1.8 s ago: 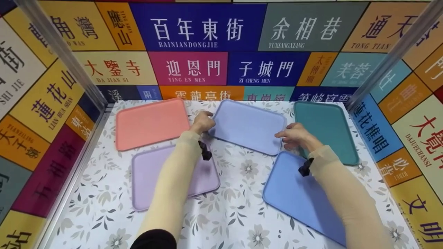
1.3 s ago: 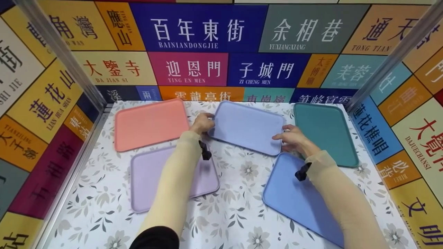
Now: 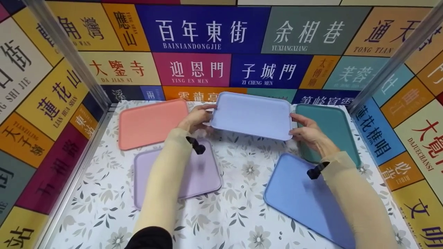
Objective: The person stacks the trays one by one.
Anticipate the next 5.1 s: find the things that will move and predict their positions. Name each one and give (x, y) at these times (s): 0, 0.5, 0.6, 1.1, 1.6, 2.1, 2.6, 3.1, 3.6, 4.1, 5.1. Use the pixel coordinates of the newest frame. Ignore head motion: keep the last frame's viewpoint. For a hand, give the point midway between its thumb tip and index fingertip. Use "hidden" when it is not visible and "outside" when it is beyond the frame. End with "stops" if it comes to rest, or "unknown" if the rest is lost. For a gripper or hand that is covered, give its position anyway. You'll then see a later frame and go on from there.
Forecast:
pale periwinkle tray: (251, 116) (251, 117) (250, 117) (251, 115) (248, 111) (250, 110) (253, 110) (256, 110) (259, 111) (250, 121) (242, 125)
left hand: (220, 109) (218, 111) (218, 112) (218, 112) (216, 113) (220, 112) (223, 113) (225, 114) (229, 115) (217, 106) (222, 112)
right hand: (292, 121) (292, 119) (291, 119) (293, 115) (294, 117) (276, 124) (269, 122) (271, 122) (276, 122) (279, 126) (276, 121)

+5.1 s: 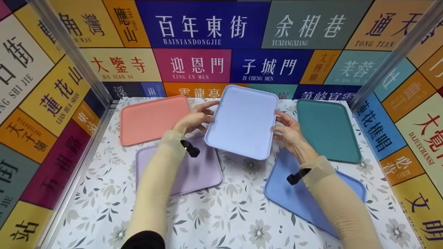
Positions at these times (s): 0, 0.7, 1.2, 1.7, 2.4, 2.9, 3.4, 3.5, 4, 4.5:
left hand: (222, 108) (223, 110) (225, 116) (226, 119) (227, 123) (226, 119) (219, 121) (217, 122) (205, 127) (191, 134)
right hand: (277, 116) (275, 110) (275, 115) (274, 118) (276, 120) (274, 119) (264, 122) (261, 124) (248, 133) (238, 139)

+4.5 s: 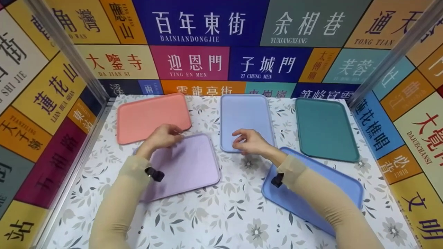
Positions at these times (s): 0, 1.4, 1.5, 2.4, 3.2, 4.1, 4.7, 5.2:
lilac tray: (177, 167) (177, 167) (176, 167) (175, 164) (178, 150) (189, 129) (191, 115) (199, 113)
left hand: (188, 133) (142, 155) (140, 156) (138, 156) (142, 142) (151, 123) (156, 119) (166, 119)
right hand: (236, 137) (217, 152) (217, 152) (217, 150) (223, 138) (234, 121) (228, 119) (221, 120)

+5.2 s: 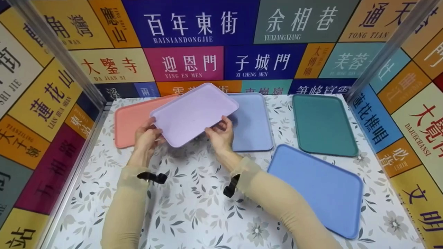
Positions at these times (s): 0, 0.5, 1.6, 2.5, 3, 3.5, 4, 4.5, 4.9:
lilac tray: (195, 114) (198, 114) (196, 121) (204, 126) (218, 122) (232, 119) (242, 118) (245, 120) (244, 121)
left hand: (163, 121) (168, 122) (171, 117) (184, 120) (197, 118) (210, 117) (219, 117) (222, 118) (222, 119)
right hand: (218, 120) (221, 120) (227, 122) (237, 120) (249, 114) (261, 110) (271, 111) (273, 115) (272, 117)

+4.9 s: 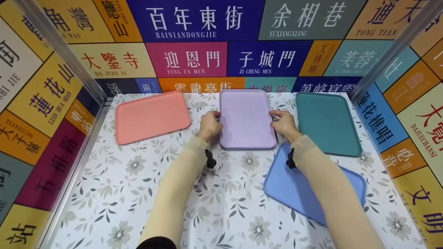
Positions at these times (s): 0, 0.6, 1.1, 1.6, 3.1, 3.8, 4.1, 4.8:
cornflower blue tray: (311, 187) (311, 187) (311, 187) (311, 187) (315, 189) (315, 188) (318, 185) (311, 155)
left hand: (224, 116) (227, 119) (227, 120) (244, 118) (271, 162) (272, 162) (275, 158) (270, 131)
right hand: (276, 115) (275, 118) (277, 120) (297, 132) (362, 169) (364, 173) (369, 169) unknown

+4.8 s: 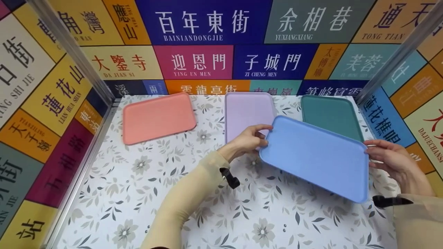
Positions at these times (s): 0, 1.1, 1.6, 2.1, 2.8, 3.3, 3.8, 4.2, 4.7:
cornflower blue tray: (316, 157) (291, 130) (289, 117) (281, 111) (270, 112) (274, 122) (268, 124) (264, 123) (258, 120)
left hand: (275, 133) (250, 113) (251, 110) (262, 116) (250, 114) (247, 117) (242, 115) (238, 114) (233, 113)

